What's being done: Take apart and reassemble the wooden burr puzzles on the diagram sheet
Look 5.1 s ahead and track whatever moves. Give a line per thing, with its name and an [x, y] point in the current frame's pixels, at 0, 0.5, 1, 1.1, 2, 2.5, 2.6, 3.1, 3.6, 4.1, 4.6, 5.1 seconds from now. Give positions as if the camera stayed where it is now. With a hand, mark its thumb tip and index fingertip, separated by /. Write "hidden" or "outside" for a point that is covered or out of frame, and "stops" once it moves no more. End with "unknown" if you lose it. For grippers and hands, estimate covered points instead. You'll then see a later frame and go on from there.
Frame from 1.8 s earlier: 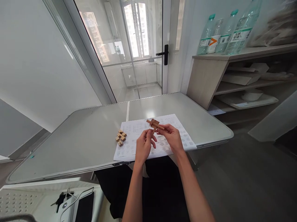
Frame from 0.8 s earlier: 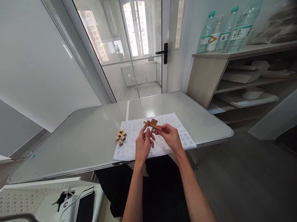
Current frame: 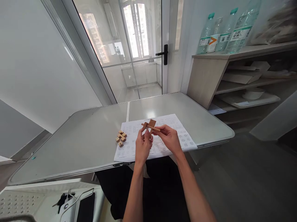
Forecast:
dark brown wooden cross puzzle: [150, 126] [152, 126] [155, 127] [158, 128] [157, 129] [159, 127] [162, 125] [170, 114] [173, 115] stops
left hand: [149, 129]/[150, 128] [149, 130]/[150, 130] [152, 133]/[152, 127] [155, 134]/[155, 127] [151, 131]/[150, 125] [149, 131]/[144, 125] [146, 131]/[142, 126] [145, 137]/[146, 137] [146, 138]/[147, 140] stops
right hand: [154, 131]/[155, 130] [155, 131]/[156, 131] [160, 131]/[155, 121] [162, 131]/[156, 121] [158, 133]/[153, 124] [166, 121]/[160, 124] [167, 119]/[162, 123] [164, 115]/[170, 112] [168, 117]/[175, 111] [171, 116]/[175, 112] [163, 123]/[163, 118] [158, 134]/[158, 136]

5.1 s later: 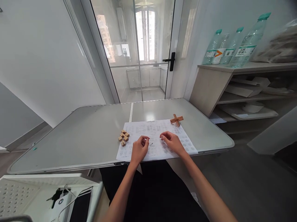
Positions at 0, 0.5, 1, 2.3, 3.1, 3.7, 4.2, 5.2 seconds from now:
light wooden notched puzzle piece: [125, 134] [125, 134] [126, 134] [160, 144] [159, 144] [161, 139] [153, 140] [142, 137]
left hand: [149, 139]/[150, 140] [149, 139]/[150, 140] [133, 136]/[124, 128] [166, 151]/[161, 135] [150, 151]/[148, 136] [150, 151]/[147, 136] [149, 150]/[146, 135] [144, 140]/[144, 141]
right hand: [161, 136]/[161, 138] [162, 136]/[161, 138] [163, 136]/[161, 138] [162, 135]/[161, 137] [160, 152]/[155, 136] [159, 146]/[156, 133] [150, 149]/[151, 134] [143, 145]/[143, 134]

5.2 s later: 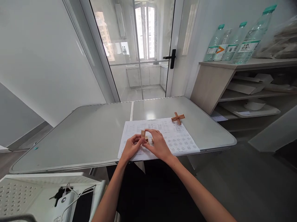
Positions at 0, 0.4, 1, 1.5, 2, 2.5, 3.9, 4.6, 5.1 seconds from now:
light wooden notched puzzle piece: [147, 141] [147, 141] [142, 136] [142, 135] [141, 136] [142, 137] [141, 134] [141, 134] [143, 138]
light wooden notched puzzle piece: [156, 145] [156, 145] [156, 145] [156, 145] [156, 145] [156, 145] [157, 146] [151, 139] [147, 141]
left hand: [145, 138]/[145, 139] [141, 136]/[141, 133] [144, 138]/[141, 131] [145, 139]/[141, 129] [146, 141]/[142, 128] [147, 142]/[144, 129] [147, 140]/[143, 131] [148, 143]/[142, 130] [150, 146]/[146, 132]
right hand: [144, 143]/[144, 132] [149, 142]/[149, 142] [145, 137]/[146, 137] [147, 134]/[146, 136] [147, 134]/[148, 136] [148, 133]/[148, 136] [154, 139]/[157, 138] [150, 140]/[149, 139] [150, 137]/[149, 141]

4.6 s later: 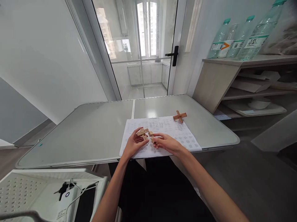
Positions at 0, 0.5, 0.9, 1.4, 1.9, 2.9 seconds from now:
light wooden notched puzzle piece: [143, 134] [145, 135] [147, 136] [146, 136] [147, 136] [156, 128]
light wooden notched puzzle piece: [142, 132] [144, 135] [146, 137] [145, 137] [146, 138] [155, 130]
left hand: [149, 141]/[143, 127] [151, 144]/[147, 130] [152, 146]/[150, 131] [151, 146]/[148, 131] [152, 147]/[150, 133] [151, 144]/[148, 129]
right hand: [151, 138]/[150, 137] [151, 135]/[150, 139] [149, 135]/[150, 140] [150, 133]/[150, 140] [151, 138]/[151, 138] [159, 128]/[161, 137]

